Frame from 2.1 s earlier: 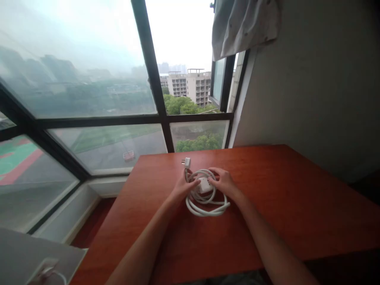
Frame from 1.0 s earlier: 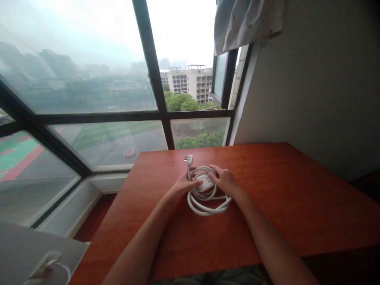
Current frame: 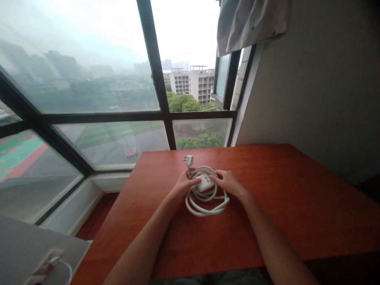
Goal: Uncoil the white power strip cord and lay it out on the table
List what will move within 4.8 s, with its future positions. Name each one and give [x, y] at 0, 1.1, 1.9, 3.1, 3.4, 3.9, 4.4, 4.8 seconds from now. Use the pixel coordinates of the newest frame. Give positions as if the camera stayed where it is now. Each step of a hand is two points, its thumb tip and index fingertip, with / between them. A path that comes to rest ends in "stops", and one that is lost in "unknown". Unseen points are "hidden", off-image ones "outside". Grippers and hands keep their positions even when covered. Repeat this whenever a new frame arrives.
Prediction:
white power strip with cord: [205, 186] [203, 182] [203, 183] [202, 185] [202, 185] [203, 185] [203, 185] [199, 177]
left hand: [203, 180]/[199, 171] [194, 170]/[196, 172] [195, 170]/[193, 175] [196, 171]/[195, 175] [196, 171]/[195, 176] [197, 171]/[196, 175] [197, 170]/[196, 175] [189, 165]/[189, 171]
right hand: [210, 177]/[210, 177] [211, 176]/[208, 174] [211, 176]/[209, 175] [210, 174]/[209, 171] [210, 174]/[210, 170] [212, 174]/[210, 168] [211, 174]/[209, 168] [214, 170]/[212, 165]

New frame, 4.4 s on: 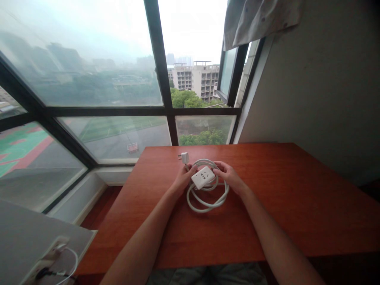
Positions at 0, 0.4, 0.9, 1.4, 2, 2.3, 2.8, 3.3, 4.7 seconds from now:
white power strip with cord: [204, 180] [201, 173] [204, 172] [203, 171] [197, 190] [195, 185] [194, 182] [199, 179] [204, 166]
left hand: [199, 166]/[197, 171] [191, 161]/[190, 167] [200, 164]/[198, 167] [199, 163]/[198, 166] [187, 162]/[185, 165] [187, 163]/[186, 165] [189, 165]/[188, 167] [187, 170]/[188, 167] [207, 174]/[206, 164]
right hand: [213, 170]/[210, 164] [216, 166]/[214, 161] [206, 172]/[209, 161] [202, 177]/[211, 157] [208, 230]/[191, 217] [203, 212]/[194, 202] [194, 212]/[193, 197] [205, 199]/[205, 188] [212, 178]/[215, 162]

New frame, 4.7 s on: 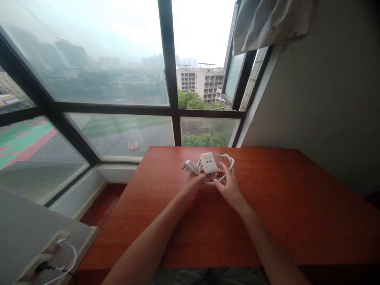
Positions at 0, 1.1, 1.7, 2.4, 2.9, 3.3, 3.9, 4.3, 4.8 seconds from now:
left hand: [212, 175]/[211, 166] [194, 173]/[199, 165] [183, 170]/[186, 161] [182, 170]/[185, 160] [182, 170]/[184, 161] [182, 170]/[184, 161] [183, 168]/[185, 161] [187, 168]/[189, 161] [189, 165]/[190, 161]
right hand: [216, 180]/[219, 164] [217, 161]/[215, 150] [247, 164]/[256, 164] [246, 168]/[257, 170] [245, 169]/[257, 171] [245, 170]/[256, 172] [243, 165]/[251, 160] [210, 170]/[211, 163] [218, 171]/[215, 167]

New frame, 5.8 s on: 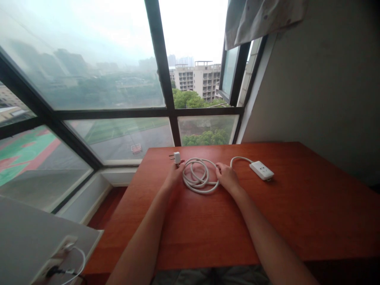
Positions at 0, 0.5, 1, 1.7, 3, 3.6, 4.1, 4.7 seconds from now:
left hand: [187, 163]/[186, 162] [189, 167]/[186, 169] [191, 165]/[192, 166] [195, 167]/[194, 167] [197, 173]/[192, 182] [198, 172]/[200, 172] [204, 167]/[203, 173] [203, 168]/[203, 172]
right hand: [218, 168]/[215, 166] [218, 169]/[216, 168] [212, 168]/[210, 166] [202, 178]/[202, 170] [209, 168]/[209, 162] [208, 169]/[208, 161] [211, 173]/[202, 170] [204, 172]/[203, 169]

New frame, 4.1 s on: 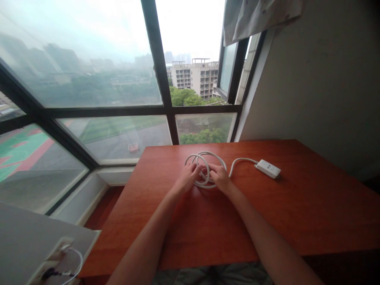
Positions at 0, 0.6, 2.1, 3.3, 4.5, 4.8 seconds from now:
white power strip with cord: [210, 169] [212, 169] [222, 172] [215, 173] [209, 175] [209, 175]
left hand: [202, 165]/[202, 172] [201, 166]/[202, 171] [205, 172]/[203, 176] [210, 177]/[210, 175] [176, 163]/[177, 163] [172, 162]/[170, 165]
right hand: [209, 171]/[200, 168] [203, 171]/[202, 167] [244, 150]/[242, 147] [201, 156]/[202, 157] [230, 169]/[226, 166] [232, 172]/[226, 169]

